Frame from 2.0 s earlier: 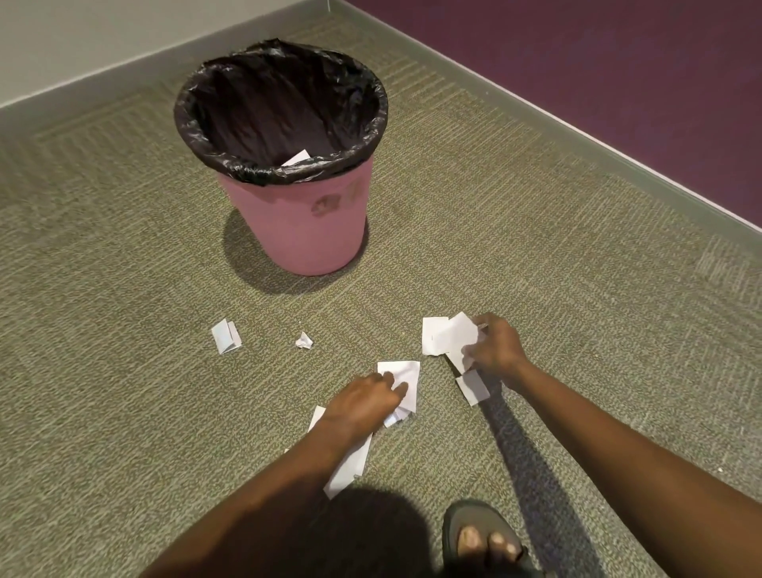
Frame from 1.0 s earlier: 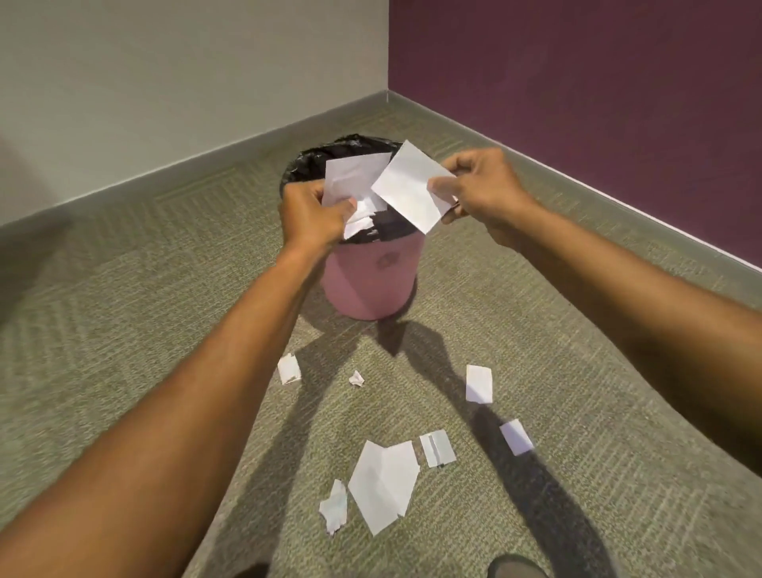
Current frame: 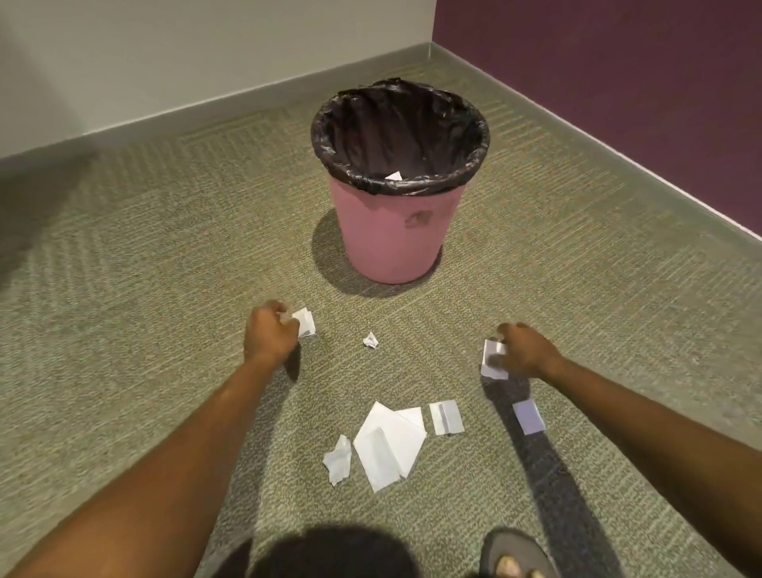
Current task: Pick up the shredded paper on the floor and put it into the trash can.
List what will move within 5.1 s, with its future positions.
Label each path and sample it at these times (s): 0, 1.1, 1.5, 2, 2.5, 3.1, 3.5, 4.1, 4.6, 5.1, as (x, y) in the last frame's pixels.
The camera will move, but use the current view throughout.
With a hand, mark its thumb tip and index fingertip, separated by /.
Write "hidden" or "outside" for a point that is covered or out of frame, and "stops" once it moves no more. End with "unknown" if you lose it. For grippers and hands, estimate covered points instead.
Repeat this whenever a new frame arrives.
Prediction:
small square paper piece: (529, 416) (529, 416) (529, 416) (529, 416) (524, 396) (519, 372) (464, 180) hidden hidden hidden
small folded paper piece: (446, 417) (446, 417) (446, 417) (446, 417) (458, 425) (458, 391) (415, 152) hidden hidden hidden
left hand: (294, 325)/(287, 315) (377, 346)/(377, 333) (370, 347)/(379, 344) (427, 394)/(433, 387) (426, 425)/(461, 413) (456, 370)/(466, 367) (406, 152)/(424, 131) (364, 81)/(362, 102) (362, 437)/(348, 383) (370, 469)/(371, 420)
right hand: (490, 363)/(501, 340) (479, 358)/(494, 338) (486, 362)/(496, 343) (502, 365)/(496, 343) (515, 428)/(522, 415) (522, 378)/(507, 364) (462, 185)/(455, 159) (441, 114)/(435, 122) (407, 401)/(395, 358) (403, 451)/(395, 406)

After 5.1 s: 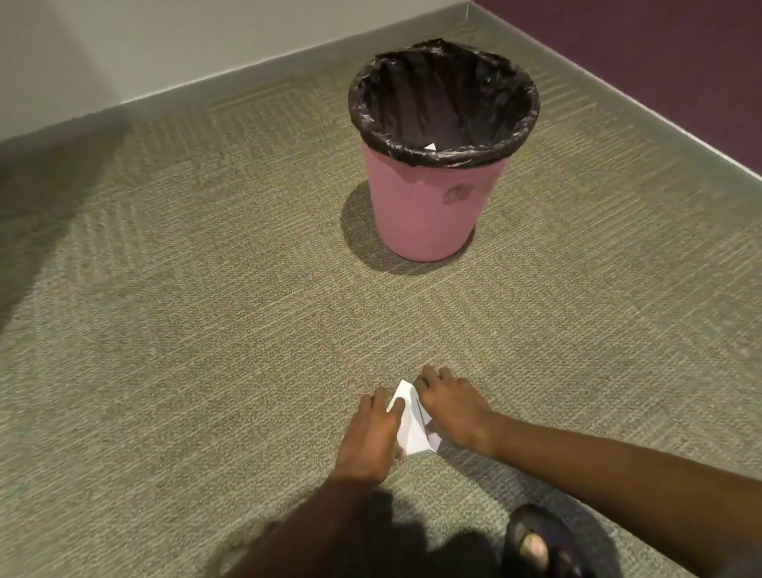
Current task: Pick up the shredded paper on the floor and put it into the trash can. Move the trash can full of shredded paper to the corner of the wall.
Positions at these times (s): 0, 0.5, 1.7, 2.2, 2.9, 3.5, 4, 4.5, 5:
pink trash can with black liner: (437, 155) (437, 155) (437, 155) (437, 155) (437, 149) (455, 37) outside hidden hidden
large folded white paper: (413, 421) (421, 411) (472, 108) hidden hidden hidden hidden hidden hidden
torn crumpled paper scrap: (377, 432) (388, 431) (425, 101) hidden hidden hidden hidden hidden hidden
left hand: (398, 443)/(400, 396) (397, 426)/(393, 410) (441, 80)/(422, 84) (337, 70)/(344, 86) (349, 104)/(352, 102) (316, 13)/(326, 2) unknown
right hand: (430, 427)/(423, 384) (442, 408)/(441, 400) (490, 99)/(492, 105) (544, 100)/(549, 128) (527, 110)/(531, 119) (594, 1)/(605, 6) unknown

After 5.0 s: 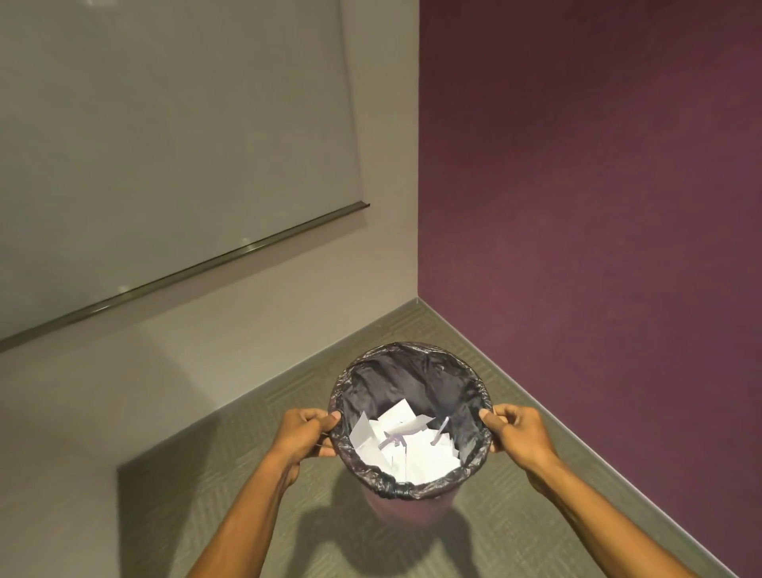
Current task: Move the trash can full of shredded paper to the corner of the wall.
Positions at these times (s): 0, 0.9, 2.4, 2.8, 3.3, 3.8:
pink trash can with black liner: (411, 429) (388, 315) (410, 284) (410, 311) (412, 328) (411, 330)
left hand: (337, 418)/(339, 427) (335, 302)/(334, 309) (374, 278)/(374, 277) (378, 307)/(376, 312) (383, 328)/(381, 327) (382, 333)/(382, 332)
right hand: (482, 413)/(489, 434) (442, 311)/(446, 317) (444, 281)/(443, 284) (440, 315)/(439, 312) (439, 331)/(442, 336) (437, 333)/(441, 337)

